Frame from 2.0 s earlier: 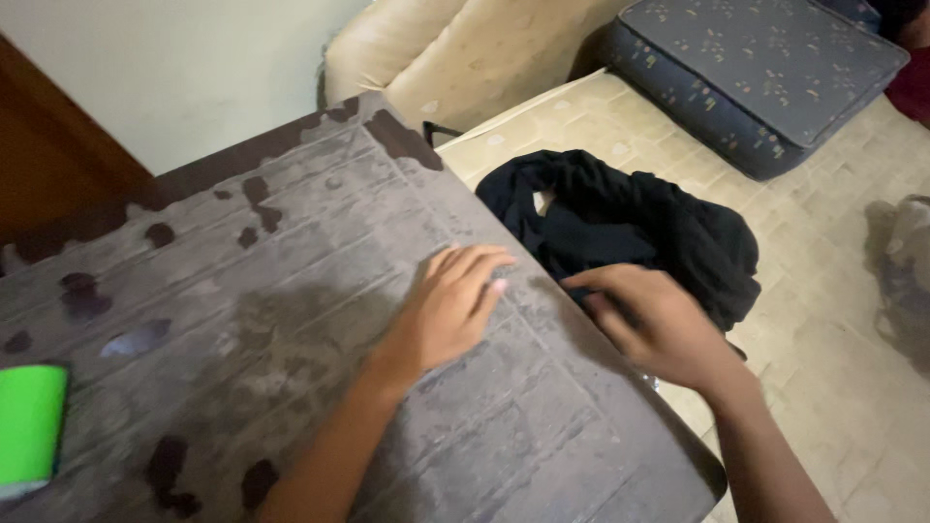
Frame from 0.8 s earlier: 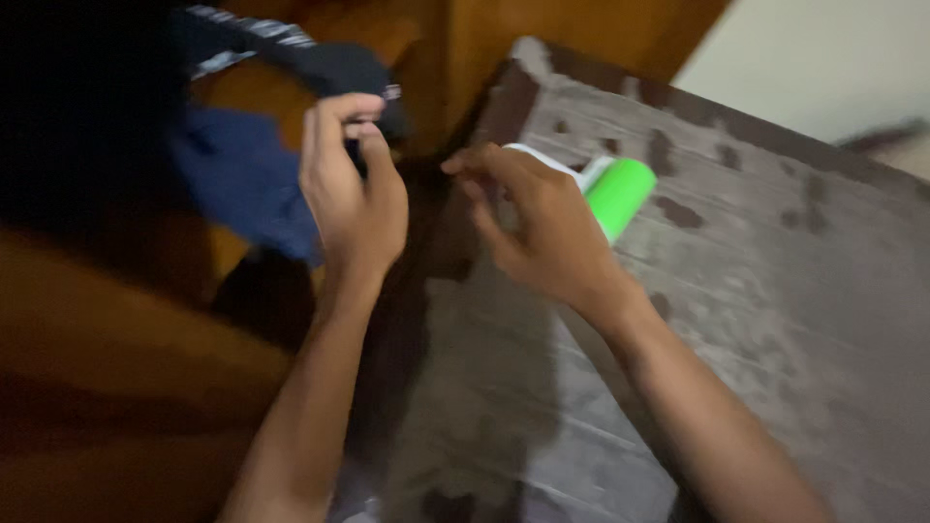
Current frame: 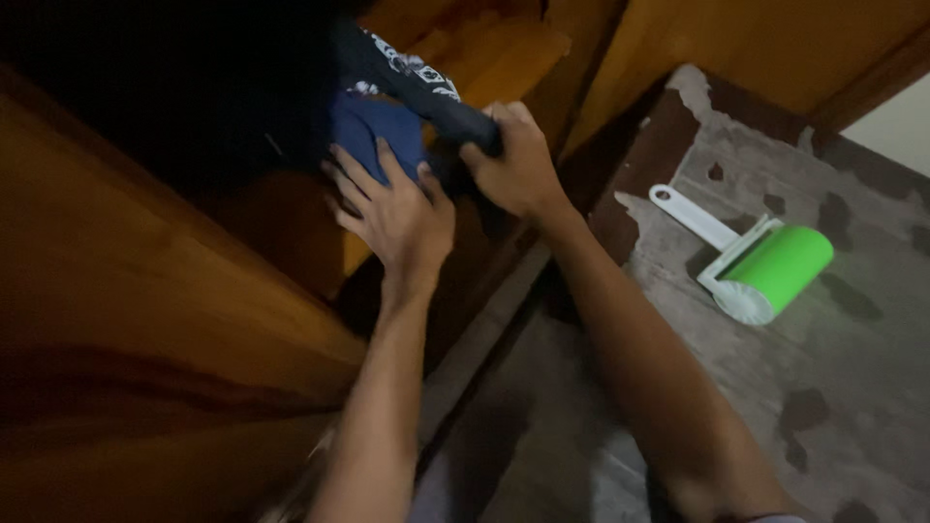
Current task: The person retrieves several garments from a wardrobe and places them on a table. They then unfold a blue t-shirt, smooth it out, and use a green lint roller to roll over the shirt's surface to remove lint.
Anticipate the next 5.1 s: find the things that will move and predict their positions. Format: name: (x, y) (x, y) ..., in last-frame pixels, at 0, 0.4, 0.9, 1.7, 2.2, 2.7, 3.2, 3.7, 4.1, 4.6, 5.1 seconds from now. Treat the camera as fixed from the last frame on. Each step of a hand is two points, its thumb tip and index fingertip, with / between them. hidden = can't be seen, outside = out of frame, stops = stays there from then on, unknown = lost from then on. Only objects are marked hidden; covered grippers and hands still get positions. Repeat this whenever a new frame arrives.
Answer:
navy blue t-shirt: (375, 134) (375, 134) (375, 134) (375, 134) (375, 134) (375, 134) (375, 134) (375, 134) (375, 134) (390, 145) (380, 160)
black shirt with white print: (411, 87) (580, 184) (828, 414) outside outside outside outside stops
left hand: (423, 176)/(375, 145) (425, 183)/(370, 149) (565, 204)/(507, 166) outside outside outside outside outside (745, 282)/(769, 266) (438, 189)/(391, 177) (455, 194)/(454, 191)
right hand: (470, 149)/(478, 123) (704, 158)/(676, 114) outside outside unknown

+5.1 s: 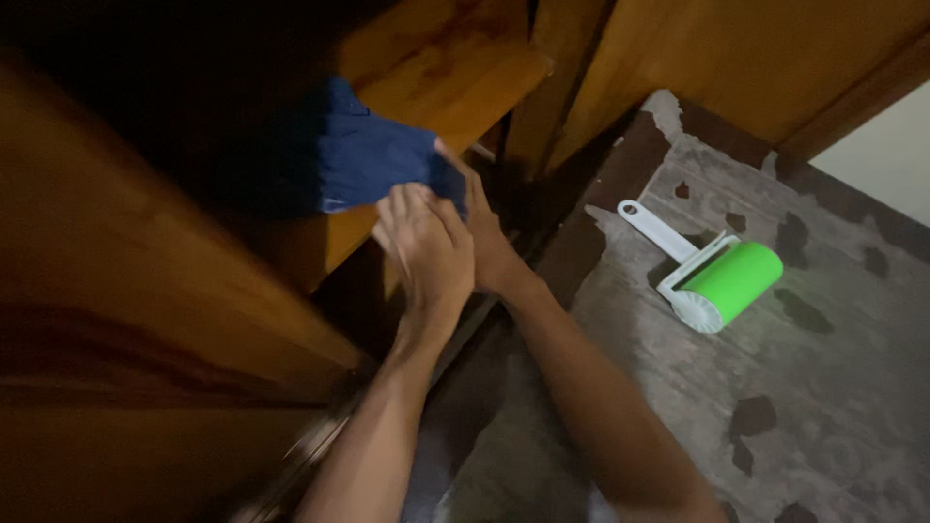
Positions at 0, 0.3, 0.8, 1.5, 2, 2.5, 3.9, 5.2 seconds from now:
navy blue t-shirt: (371, 160) (442, 177) (598, 157) (766, 463) outside outside outside outside
left hand: (434, 192)/(434, 190) (529, 220)/(527, 215) (546, 222)/(526, 263) (882, 412)/(899, 367) outside outside outside outside
right hand: (404, 240)/(418, 157) (465, 222)/(465, 196) (606, 166)/(592, 145) outside/(905, 456) outside outside unknown

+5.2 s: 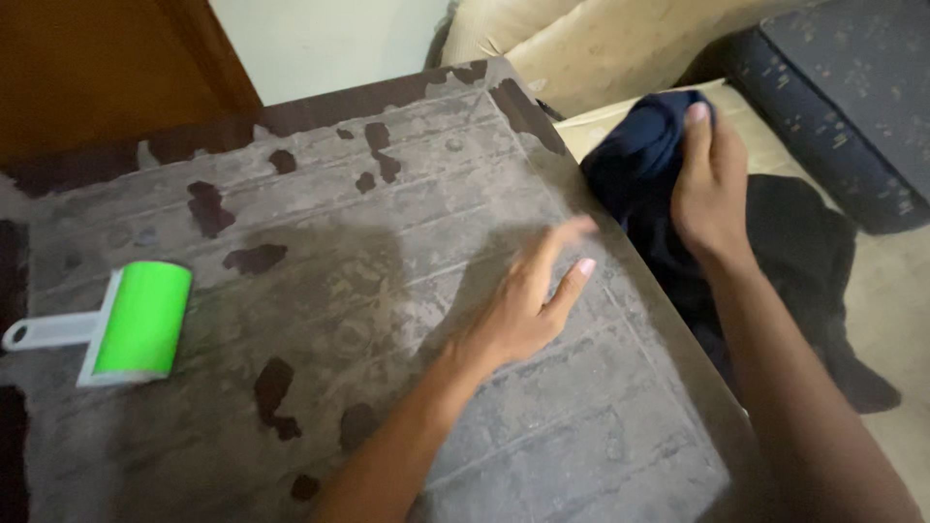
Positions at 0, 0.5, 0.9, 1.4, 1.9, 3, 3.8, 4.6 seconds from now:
navy blue t-shirt: (642, 160) (524, 403) (366, 464) (364, 482) (386, 494) (410, 483) (366, 503) (366, 522)
left hand: (588, 271)/(584, 225) (409, 387)/(426, 370) (191, 499)/(170, 461) outside/(221, 519) outside (223, 498)/(250, 462) (185, 505)/(147, 479) outside/(230, 515)
right hand: (697, 113)/(674, 122) (520, 294)/(467, 279) (420, 369)/(421, 348) (454, 485)/(438, 474) (428, 442)/(406, 401) (477, 341)/(448, 361) (440, 405)/(430, 355) (503, 383)/(500, 363)

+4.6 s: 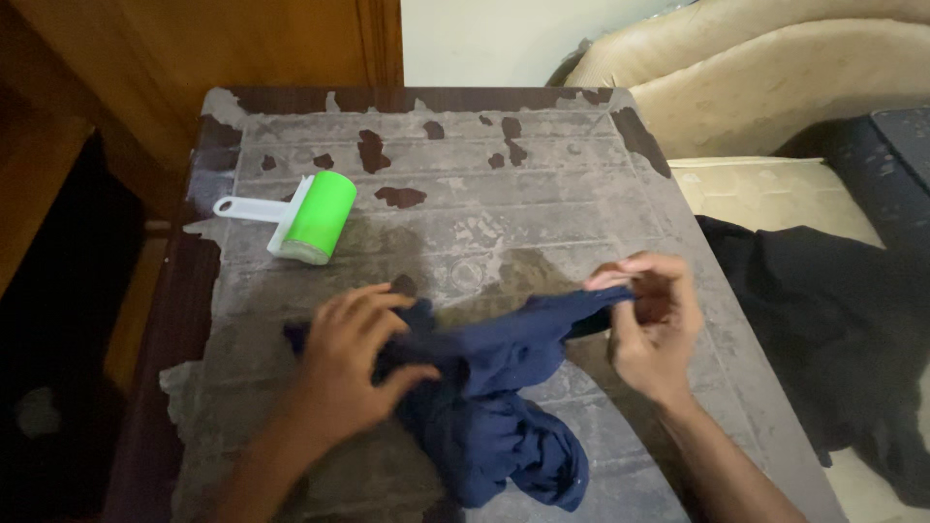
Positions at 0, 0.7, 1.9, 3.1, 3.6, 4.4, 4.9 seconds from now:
green lint roller with white handle: (308, 216) (308, 216) (308, 216) (308, 216) (308, 196) (546, 223) (698, 201)
navy blue t-shirt: (477, 385) (471, 374) (472, 354) (512, 331) (507, 292) (535, 326) (524, 291)
left hand: (426, 376)/(399, 335) (362, 344)/(357, 301) (287, 337)/(272, 349) (345, 272)/(344, 250) (338, 226)/(289, 175) (525, 290)/(515, 210) (497, 291)/(461, 239)
right hand: (616, 290)/(627, 264) (617, 301)/(600, 289) (647, 282)/(670, 293) (616, 232)/(612, 236) (578, 221)/(591, 183) (545, 292)/(532, 257) (677, 240)/(710, 194)

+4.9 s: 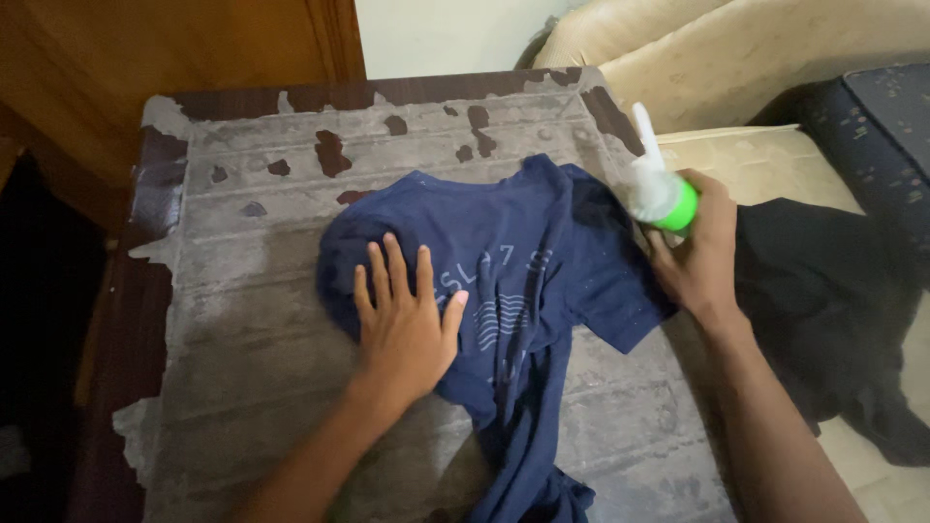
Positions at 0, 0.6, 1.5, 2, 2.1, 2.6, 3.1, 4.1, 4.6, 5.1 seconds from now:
green lint roller with white handle: (661, 189) (608, 197) (615, 207) stops
navy blue t-shirt: (494, 291) (423, 282) (420, 307) (420, 302) (423, 305) (414, 300) (415, 312) (416, 313) (424, 325) (434, 335)
left hand: (466, 294)/(424, 242) (329, 237)/(302, 193) (287, 328)/(311, 335) (384, 397)/(363, 388) (360, 382)/(340, 385) (384, 412)/(390, 365) (323, 385)/(324, 328) (312, 423)/(293, 319) (305, 490)/(272, 500) (409, 496)/(387, 469)
right hand: (645, 225)/(675, 176) (641, 230)/(636, 179) (496, 380)/(493, 377) (470, 415)/(468, 370) (488, 405)/(477, 360) (470, 429)/(456, 369) (496, 392)/(477, 350) (499, 398)/(507, 380) (572, 459)/(586, 390) (584, 495)/(575, 427)

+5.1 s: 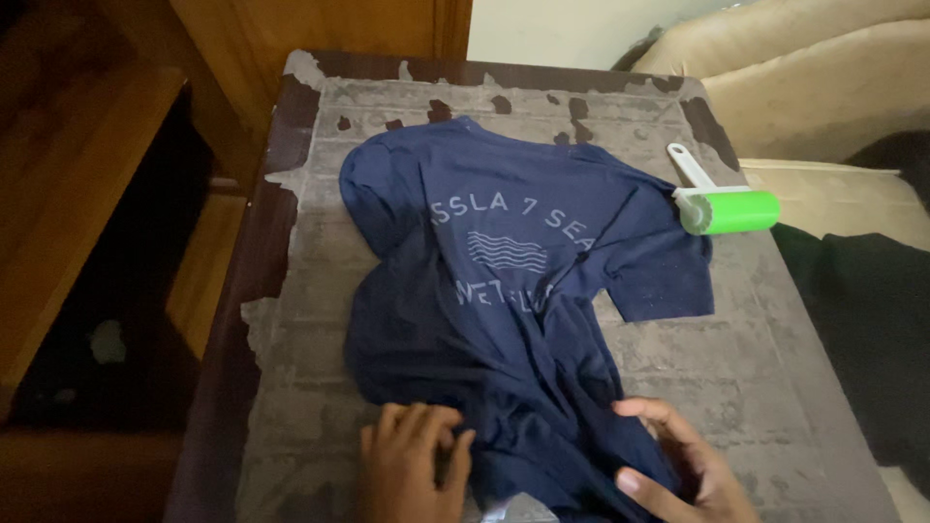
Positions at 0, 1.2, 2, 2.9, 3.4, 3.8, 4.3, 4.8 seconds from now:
green lint roller with white handle: (721, 203) (721, 203) (721, 203) (721, 203) (721, 203) (721, 203) (706, 250) (716, 252)
navy blue t-shirt: (509, 302) (496, 325) (485, 336) (500, 343) (527, 341) (529, 322) (529, 322) (523, 312)
left hand: (467, 436)/(451, 409) (313, 496)/(332, 466) (300, 513)/(292, 447) (310, 497)/(330, 453) (467, 387)/(471, 350) (477, 371)/(473, 326) (482, 333)/(482, 294) (398, 200)/(372, 175)
right hand: (626, 478)/(627, 416) (657, 505)/(663, 442) outside outside (670, 340)/(686, 324) (713, 271)/(731, 275) (696, 244)/(734, 226) (728, 217)/(707, 223)

